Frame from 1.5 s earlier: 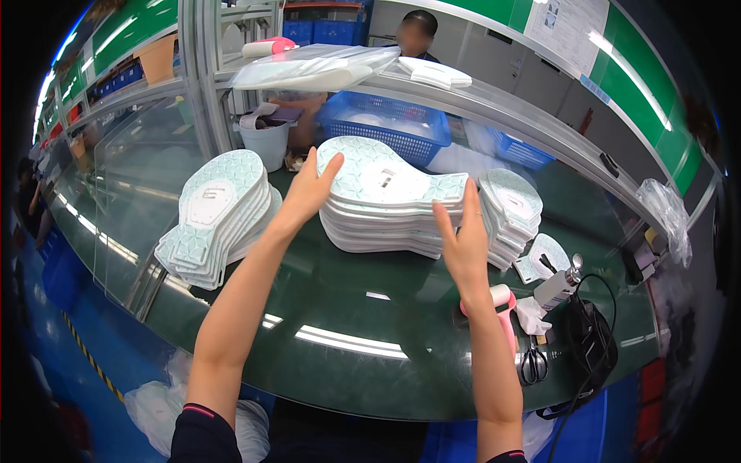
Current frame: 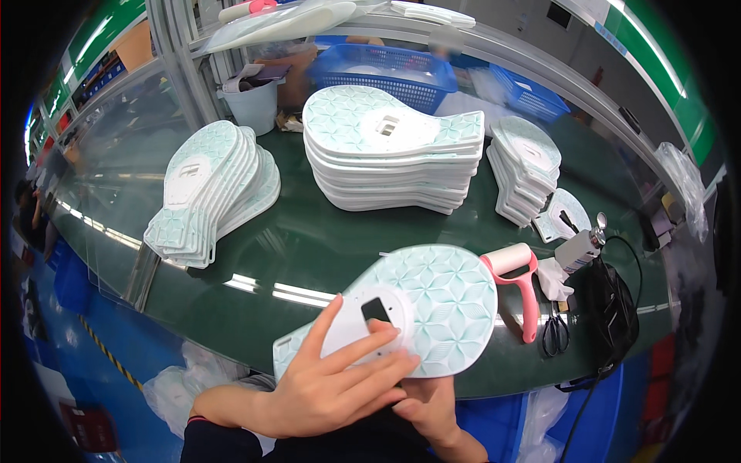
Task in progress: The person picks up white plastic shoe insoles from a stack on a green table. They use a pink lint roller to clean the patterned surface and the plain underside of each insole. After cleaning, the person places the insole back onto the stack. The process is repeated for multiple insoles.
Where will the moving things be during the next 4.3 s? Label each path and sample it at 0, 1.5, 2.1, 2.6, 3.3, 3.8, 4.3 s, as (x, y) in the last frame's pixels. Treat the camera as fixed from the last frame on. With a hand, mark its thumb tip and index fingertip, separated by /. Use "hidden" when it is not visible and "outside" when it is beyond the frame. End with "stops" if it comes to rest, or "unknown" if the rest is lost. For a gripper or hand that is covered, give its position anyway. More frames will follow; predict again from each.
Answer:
white insole-shaped pad with teal pattern: (391, 317) (457, 340) (452, 341) (437, 338) (438, 341) (423, 334) (414, 327)
left hand: (397, 391)/(407, 362) (339, 364)/(358, 351) (336, 368)/(353, 359) (312, 362)/(330, 347) (318, 367)/(333, 356) (286, 361)/(301, 332) (264, 328)/(285, 312)
right hand: (384, 405)/(409, 318) (553, 377)/(528, 339) (530, 380)/(543, 332) (544, 387)/(534, 337) (537, 360)/(531, 319) (538, 368)/(506, 320) (519, 371)/(468, 330)

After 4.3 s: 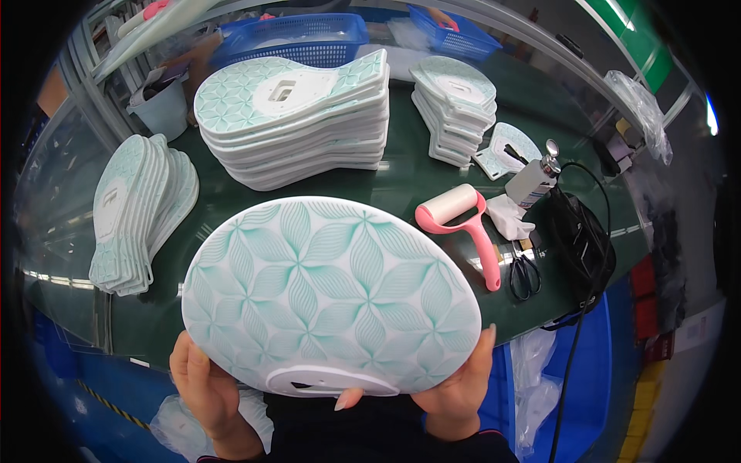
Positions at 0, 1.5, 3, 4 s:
white insole-shaped pad with teal pattern: (330, 313) (366, 215) (335, 323) (255, 335)
pink lint roller: (463, 225) (463, 225) (463, 225) (499, 215)
left hand: (189, 344)/(207, 322) (315, 401)/(248, 300) (248, 359)/(218, 283) (181, 341)/(252, 267)
right hand: (477, 341)/(402, 302) (452, 244)/(426, 154) (430, 352)/(392, 308) (513, 253)/(516, 235)

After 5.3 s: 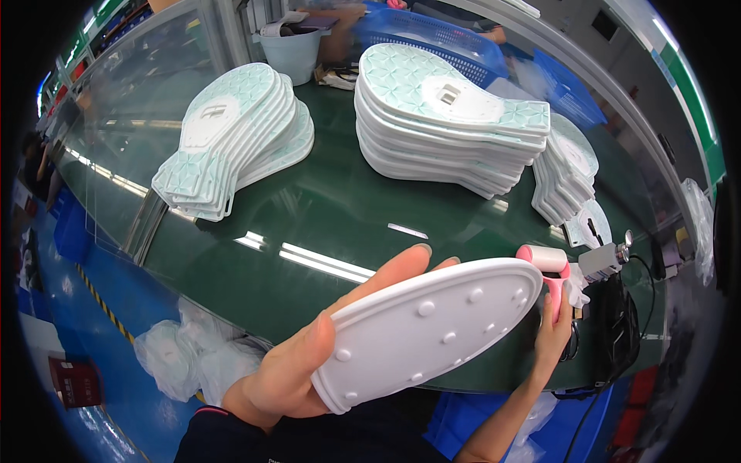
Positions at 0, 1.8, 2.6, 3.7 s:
white insole-shaped pad with teal pattern: (423, 333) (448, 354) (448, 349) (452, 349)
left hand: (331, 313)/(423, 248) (396, 366)/(458, 313) (402, 370)/(460, 322) (378, 335)/(441, 295)
right hand: (552, 298)/(562, 289) (461, 391)/(490, 363) (453, 373)/(487, 360) (413, 402)/(402, 405)

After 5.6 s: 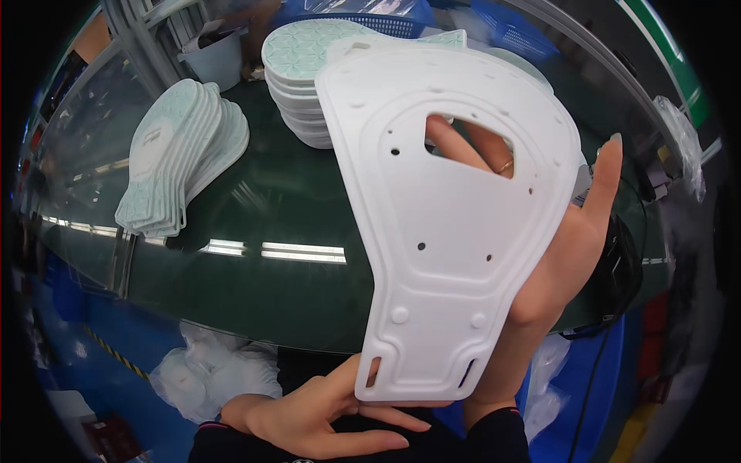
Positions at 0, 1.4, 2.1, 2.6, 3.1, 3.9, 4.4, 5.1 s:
white insole-shaped pad with teal pattern: (446, 197) (403, 342) (392, 336) (381, 327) (399, 326) (384, 321) (383, 333) (359, 319)
pink lint roller: (509, 214) (509, 214) (509, 214) (509, 214) (509, 214) (509, 214) (509, 214) (541, 209)
left hand: (391, 436)/(411, 341) (362, 381)/(369, 365) (373, 388)/(324, 311) (361, 368)/(358, 347) (380, 338)/(385, 332) (383, 344)/(385, 338) (369, 366)/(363, 358) (352, 349)/(358, 346)
right hand: (601, 163)/(484, 96) (451, 361)/(471, 274) (454, 321)/(474, 300) (421, 318)/(445, 292) (403, 358)/(430, 341) (467, 359)/(505, 280) (445, 354)/(467, 340) (558, 249)/(553, 249)

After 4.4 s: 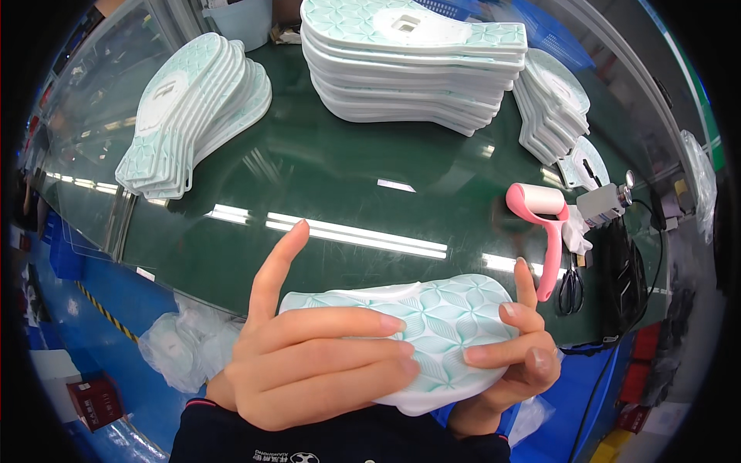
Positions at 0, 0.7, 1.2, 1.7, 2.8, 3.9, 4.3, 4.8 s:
white insole-shaped pad with teal pattern: (415, 338) (390, 320) (371, 308) (376, 320) (347, 293) (377, 301) (381, 324) (367, 351)
pink lint roller: (543, 221) (568, 219) (523, 337) (531, 323) (476, 356) (517, 283) (511, 360) (542, 217)
left hand: (393, 373)/(391, 366) (377, 353)/(387, 351) (367, 336)/(373, 333) (364, 351)/(351, 343) (387, 338)/(387, 321) (343, 334)/(292, 290) (345, 349)/(345, 342) (282, 365)/(275, 362)
right hand: (477, 365)/(506, 354) (581, 263)/(574, 262) (589, 358)/(565, 317) (599, 354)/(574, 317) (560, 388)/(529, 320) (576, 298)/(548, 289) (592, 364)/(547, 315) (572, 245)/(555, 251)

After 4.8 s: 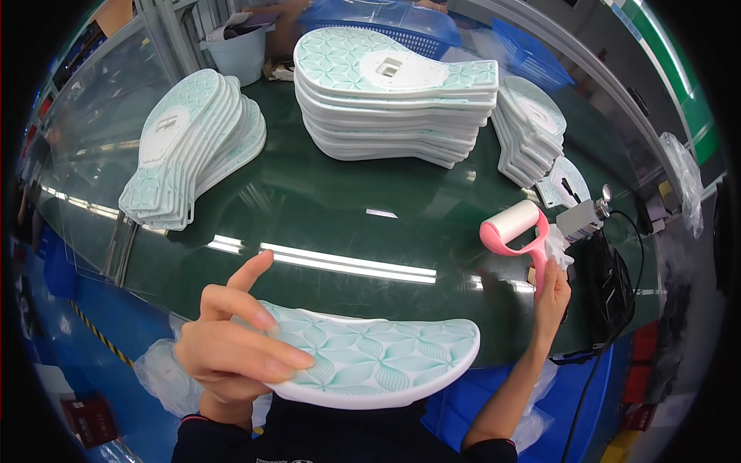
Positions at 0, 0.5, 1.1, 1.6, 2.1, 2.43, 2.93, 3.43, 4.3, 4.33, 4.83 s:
white insole-shaped pad with teal pattern: (361, 359) (386, 339) (400, 355) (389, 354) (394, 349) (388, 322) (434, 335) (408, 340) (409, 316) (411, 312) (406, 342)
left hand: (293, 372)/(287, 370) (373, 372)/(379, 353) (387, 388)/(374, 346) (373, 377)/(327, 322) (370, 368)/(345, 331) (373, 361)/(397, 336) (337, 350)/(318, 321) (349, 335)/(346, 314) (361, 312)/(365, 300) (362, 312)/(366, 301) (373, 338)/(369, 322)
right hand: (551, 262)/(536, 269) (414, 361)/(434, 314) (451, 359)/(485, 333) (433, 362)/(470, 341) (429, 364)/(459, 355) (416, 355)/(442, 314) (450, 369)/(499, 289) (431, 385)/(501, 296) (469, 354)/(455, 302) (480, 342)/(455, 298) (433, 402)/(459, 322)

